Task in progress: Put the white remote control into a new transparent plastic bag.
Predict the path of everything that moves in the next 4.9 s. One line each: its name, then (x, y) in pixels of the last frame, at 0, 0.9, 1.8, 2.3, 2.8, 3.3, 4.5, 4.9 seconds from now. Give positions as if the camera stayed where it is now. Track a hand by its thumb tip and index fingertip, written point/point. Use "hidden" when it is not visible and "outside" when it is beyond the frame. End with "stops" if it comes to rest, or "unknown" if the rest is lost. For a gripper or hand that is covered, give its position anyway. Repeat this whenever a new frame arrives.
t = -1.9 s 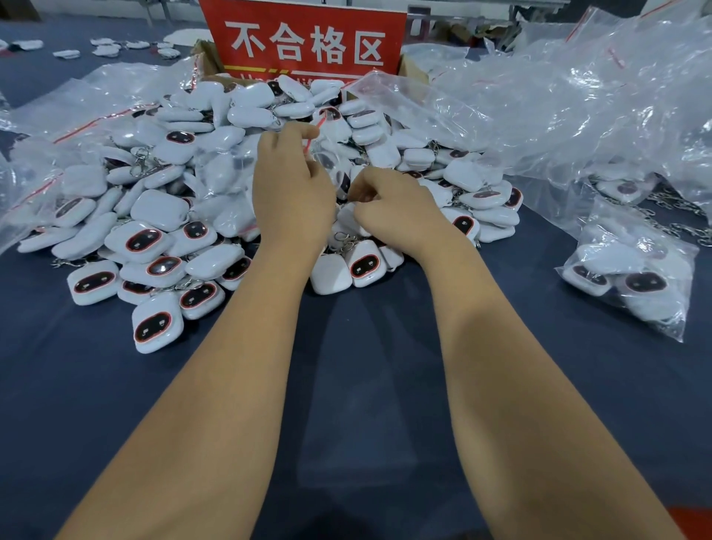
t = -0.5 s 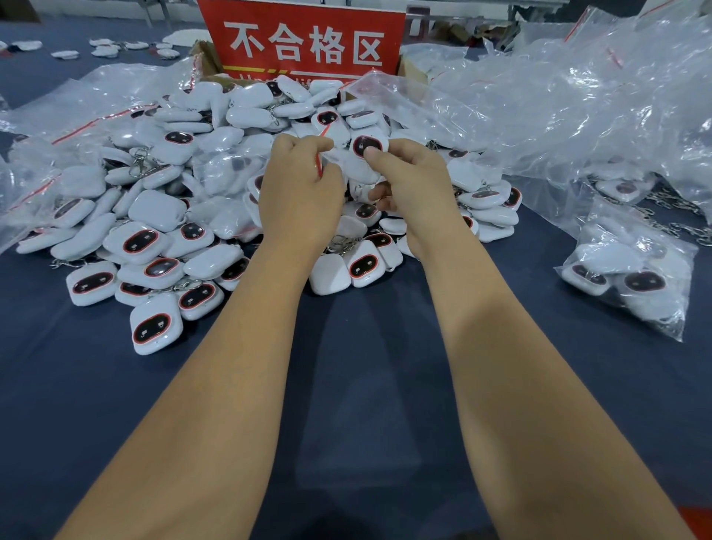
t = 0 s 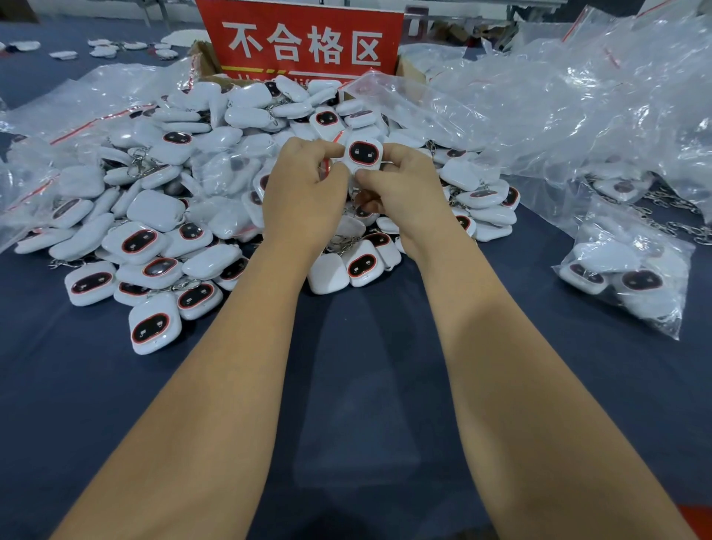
transparent zip bag with red stripe: (254, 184) (254, 185) (253, 187) (251, 186) (251, 187) (245, 188) (226, 189) (247, 188)
white keychain remote: (363, 156) (355, 167) (353, 166) (384, 145) (361, 141) hidden hidden hidden
left hand: (334, 161)/(343, 144) (336, 159)/(345, 167) (345, 162)/(340, 172) (335, 170)/(339, 136) (337, 175)/(335, 129) (329, 148)/(338, 115) (278, 158)/(301, 127) (302, 167)/(325, 138)
right hand: (357, 180)/(351, 158) (356, 167)/(352, 172) (360, 178)/(361, 182) (385, 139)/(388, 145) (363, 143)/(363, 138) (340, 168)/(330, 156) (352, 202)/(356, 158) (354, 202)/(356, 193)

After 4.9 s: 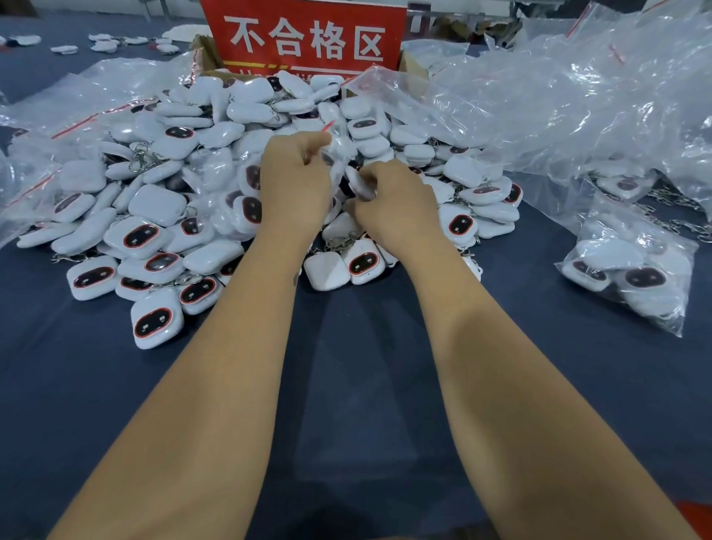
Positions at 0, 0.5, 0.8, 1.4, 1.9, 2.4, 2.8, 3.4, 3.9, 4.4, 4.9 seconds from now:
white keychain remote: (359, 184) (373, 152) (361, 161) (354, 169) (354, 171) (353, 171) (353, 172) (362, 165) (362, 142) hidden hidden
left hand: (305, 162)/(327, 134) (342, 178)/(340, 141) (324, 167)/(339, 138) (339, 161)/(348, 173) (346, 160)/(358, 165) (345, 163)/(356, 165) (346, 164)/(357, 166) (329, 159)/(353, 153) (324, 159)/(335, 138) (337, 143)/(354, 114) (343, 145)/(358, 128)
right hand: (356, 198)/(358, 189) (384, 133)/(371, 140) (357, 156)/(347, 145) (351, 185)/(346, 155) (356, 172)/(341, 152) (358, 173)/(341, 152) (360, 173)/(340, 155) (361, 158)/(353, 149) (359, 153)/(375, 134) (343, 162)/(331, 153) (347, 183)/(329, 167)

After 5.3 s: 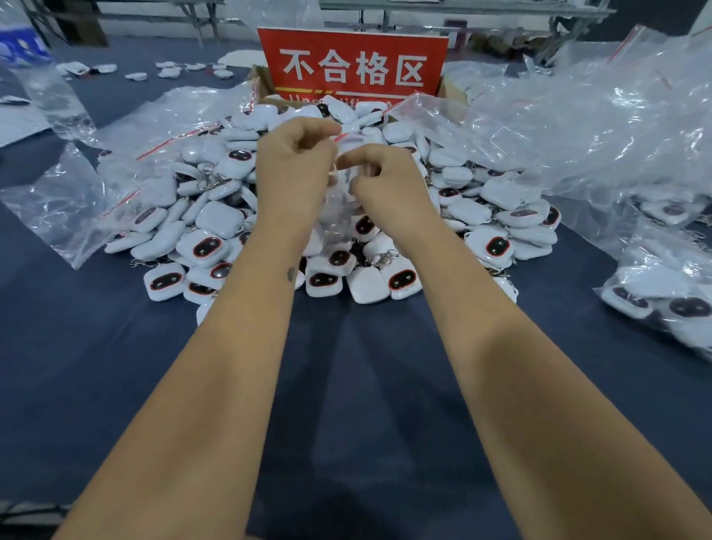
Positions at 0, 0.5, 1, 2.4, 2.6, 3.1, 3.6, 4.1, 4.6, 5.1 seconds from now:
transparent zip bag with red stripe: (334, 200) (262, 202) (285, 216) (287, 215) (286, 216) (287, 218) (287, 215) (286, 215) (283, 218) (280, 219)
white keychain remote: hidden hidden (393, 206) (381, 195) (381, 197) (381, 195) (381, 196) (382, 194) (399, 181) (399, 160)
left hand: (327, 150)/(343, 129) (339, 169)/(364, 155) (367, 204)/(377, 195) (378, 187)/(396, 184) (378, 188)/(389, 189) (376, 186)/(386, 180) (376, 191)/(388, 190) (378, 185)/(389, 190) (369, 188)/(377, 164) (361, 176)/(367, 149)
right hand: (365, 191)/(338, 167) (362, 187)/(342, 167) (396, 210)/(383, 184) (380, 214)/(375, 184) (383, 215)/(372, 184) (388, 200)/(375, 179) (387, 200)/(374, 180) (388, 198)/(376, 177) (401, 181)/(400, 166) (398, 168)/(393, 154)

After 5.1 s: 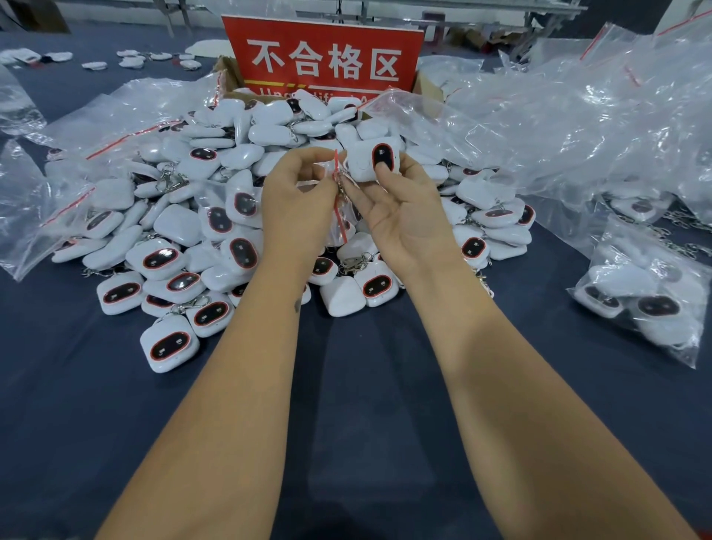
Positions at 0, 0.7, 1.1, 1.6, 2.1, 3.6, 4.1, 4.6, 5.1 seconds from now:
transparent zip bag with red stripe: (247, 223) (239, 225) (238, 229) (247, 230) (249, 229) (261, 230) stops
white keychain remote: (373, 159) (348, 169) (342, 171) hidden hidden hidden hidden hidden hidden
white keychain remote: hidden hidden hidden hidden (360, 207) (362, 184) stops
left hand: (333, 176)/(337, 148) (316, 162)/(325, 147) (325, 162)/(333, 146) (301, 162)/(318, 142) (309, 174)/(336, 161) (341, 178)/(352, 182) stops
right hand: (371, 168)/(366, 153) (342, 176)/(351, 160) (332, 179)/(347, 177) (363, 171)/(344, 171) (369, 227)/(351, 181) (363, 212)/(354, 170) (361, 205)/(347, 169) (366, 191)/(352, 178) (363, 191)/(351, 175)

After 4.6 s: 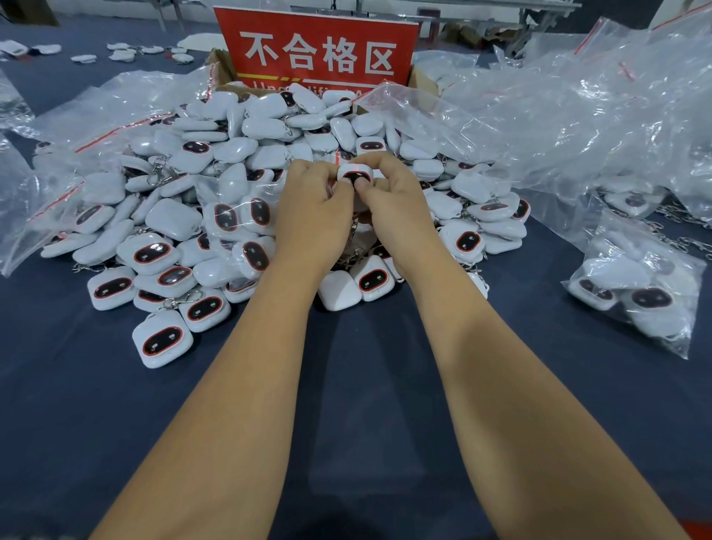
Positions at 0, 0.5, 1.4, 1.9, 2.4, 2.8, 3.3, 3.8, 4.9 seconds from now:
white keychain remote: (354, 179) (353, 178) (378, 150) hidden hidden hidden hidden hidden hidden
white keychain remote: hidden hidden hidden hidden hidden (372, 195) (365, 192) (366, 173) (359, 179)
left hand: (341, 176)/(349, 179) (341, 173)/(346, 180) (316, 172)/(340, 154) (315, 155)/(326, 133) (320, 170)/(341, 159) (315, 177)/(341, 166) (315, 181)/(347, 170) (332, 174)/(342, 163) (337, 171)/(343, 172)
right hand: (361, 184)/(347, 171) (358, 185)/(345, 168) (382, 156)/(387, 146) (325, 178)/(319, 180) (353, 201)/(330, 173) (375, 212)/(371, 179) (384, 179)/(374, 183) (366, 185)/(365, 159) (360, 180)/(348, 166)

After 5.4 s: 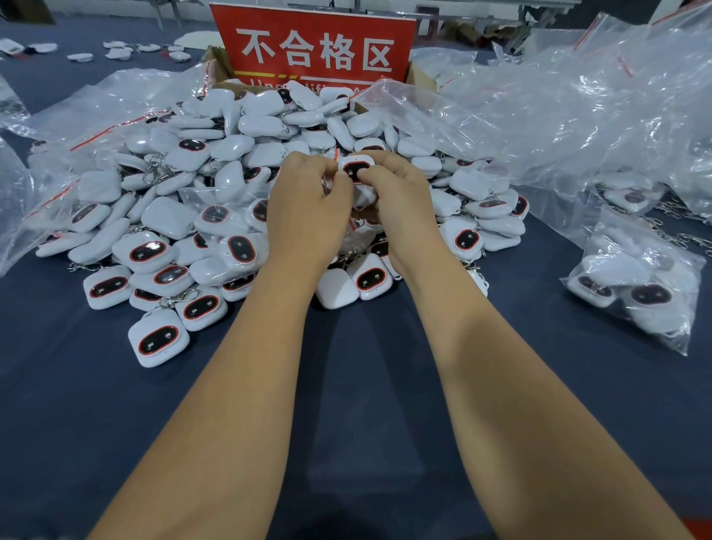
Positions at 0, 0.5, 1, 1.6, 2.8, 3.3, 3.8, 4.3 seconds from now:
left hand: (340, 169)/(346, 174) (343, 166)/(340, 178) (335, 164)/(343, 176) (317, 161)/(333, 136) (311, 182)/(333, 171) (315, 177)/(337, 172) (327, 171)/(327, 166) (330, 170)/(324, 164)
right hand: (356, 175)/(347, 162) (356, 181)/(342, 164) (355, 173)/(346, 162) (349, 170)/(365, 155) (396, 215)/(398, 190) (366, 179)/(381, 139) (353, 194)/(359, 168) (349, 204)/(353, 167)

